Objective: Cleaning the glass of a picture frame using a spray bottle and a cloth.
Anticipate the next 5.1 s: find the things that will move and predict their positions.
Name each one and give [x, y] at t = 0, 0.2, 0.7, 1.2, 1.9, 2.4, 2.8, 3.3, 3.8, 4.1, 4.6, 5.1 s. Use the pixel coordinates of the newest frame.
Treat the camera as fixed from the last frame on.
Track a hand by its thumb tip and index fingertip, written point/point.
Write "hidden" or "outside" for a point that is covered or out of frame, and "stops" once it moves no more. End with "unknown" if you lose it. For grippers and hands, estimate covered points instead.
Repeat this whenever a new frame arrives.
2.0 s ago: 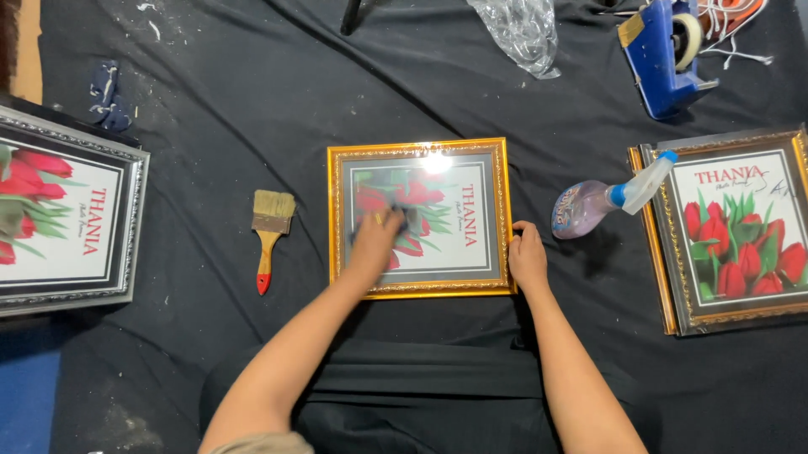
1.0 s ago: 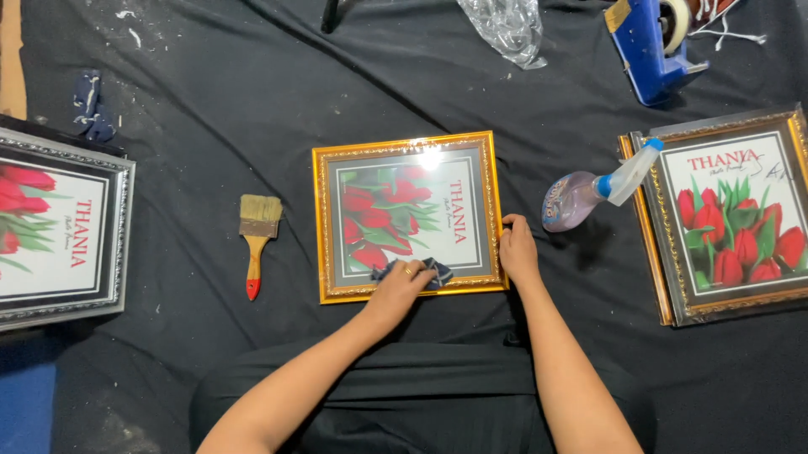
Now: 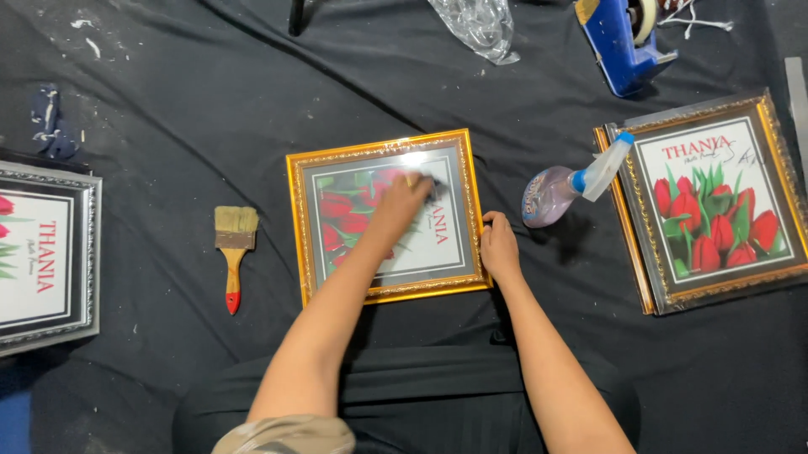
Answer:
small dark blue cloth: [423, 189] [424, 175] [447, 206] [447, 199] [448, 147] [431, 267] [461, 157] [342, 173] [419, 179] [435, 188] [384, 210] [374, 225]
left hand: [418, 200]/[431, 186] [428, 181]/[434, 166] [441, 224]/[456, 205] [450, 207]/[465, 192] [442, 151]/[448, 141] [464, 285]/[473, 279] [452, 162]/[457, 158] [343, 181]/[346, 172] [425, 194]/[429, 182] [433, 204]/[444, 185] [389, 214]/[391, 213] [376, 228]/[374, 220]

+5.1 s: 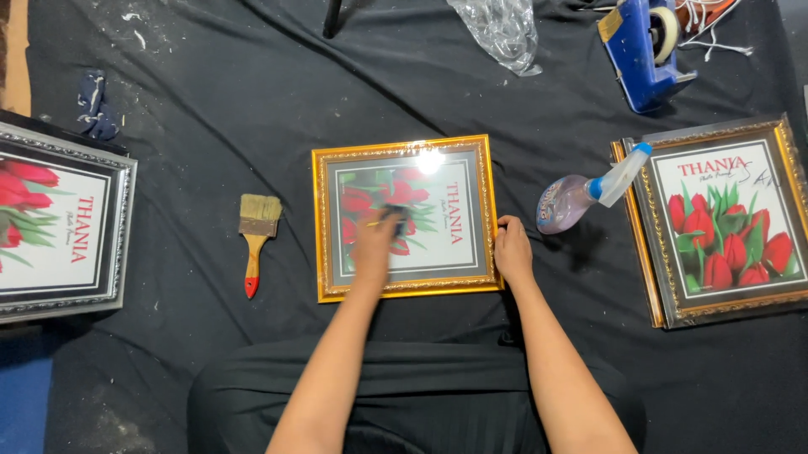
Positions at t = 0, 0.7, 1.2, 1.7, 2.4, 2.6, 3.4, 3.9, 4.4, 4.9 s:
small dark blue cloth: [393, 217] [468, 233] [367, 255] [454, 264] [476, 264] [477, 261] [345, 206] [337, 171] [386, 253] [393, 204]
left hand: [394, 220]/[393, 213] [457, 249]/[471, 237] [365, 268]/[379, 258] [453, 272]/[461, 268] [473, 284]/[486, 262] [473, 272]/[482, 264] [337, 219]/[345, 204] [337, 182]/[343, 166] [381, 267]/[397, 252] [406, 222]/[416, 205]

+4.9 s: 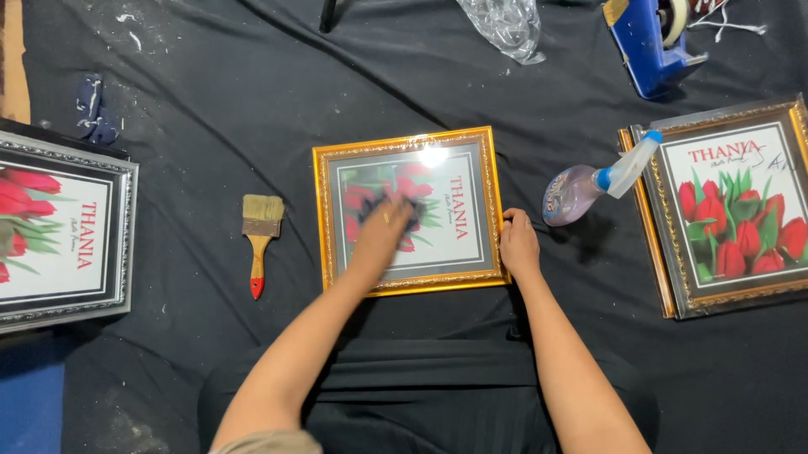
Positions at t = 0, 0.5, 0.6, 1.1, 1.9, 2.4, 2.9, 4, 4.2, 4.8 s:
gold picture frame with tulip print: [410, 212] [410, 212] [410, 212] [410, 212] [410, 212] [410, 212] [410, 212] [431, 208] [433, 204] [423, 216]
small dark blue cloth: [389, 206] [409, 167] [407, 162] [444, 221] [466, 185] [469, 198] [458, 267] [495, 271] [508, 267] [412, 304]
left hand: [402, 224]/[412, 206] [409, 181]/[419, 162] [418, 175]/[419, 155] [443, 236]/[460, 222] [466, 195]/[481, 181] [481, 209]/[491, 193] [415, 297]/[418, 267] [348, 290]/[334, 272] [355, 287]/[344, 276] [313, 284]/[339, 272]
right hand: [508, 223]/[506, 216] [509, 222]/[506, 216] [510, 223]/[508, 215] [509, 223]/[506, 215] [509, 222]/[507, 216] [511, 222]/[511, 215] [464, 263]/[469, 252] [493, 287]/[493, 264] [510, 277]/[520, 256] [413, 317]/[412, 300]

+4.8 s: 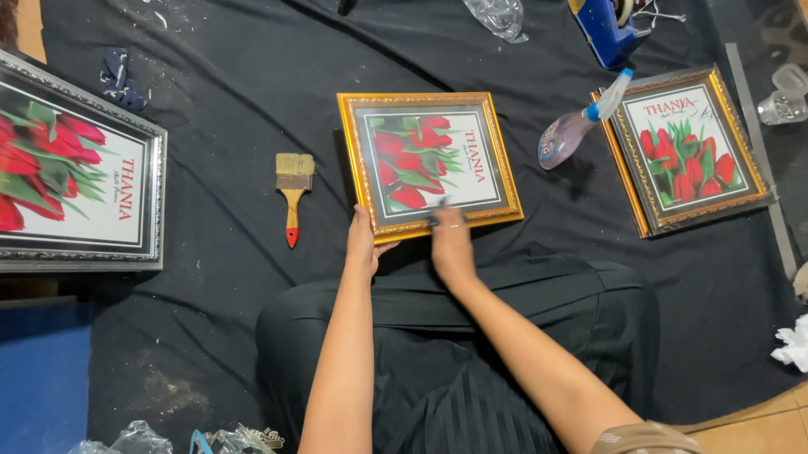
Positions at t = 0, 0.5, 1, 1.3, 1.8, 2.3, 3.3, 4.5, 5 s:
small dark blue cloth: [438, 216] [451, 209] [419, 225] [377, 227] [477, 202] [493, 201] [367, 227] [485, 203] [439, 214]
left hand: [354, 200]/[366, 202] [348, 201]/[361, 203] [351, 197]/[363, 199] [350, 195]/[366, 199] [356, 179]/[365, 188] [357, 179]/[366, 187] [318, 204]/[363, 186] [328, 193]/[361, 177] [331, 192]/[364, 176]
right hand: [440, 227]/[437, 213] [454, 221]/[453, 210] [426, 238]/[423, 228] [380, 243]/[376, 233] [482, 215]/[477, 207] [494, 216]/[495, 205] [376, 246]/[372, 237] [494, 219]/[488, 206] [444, 232]/[441, 220]

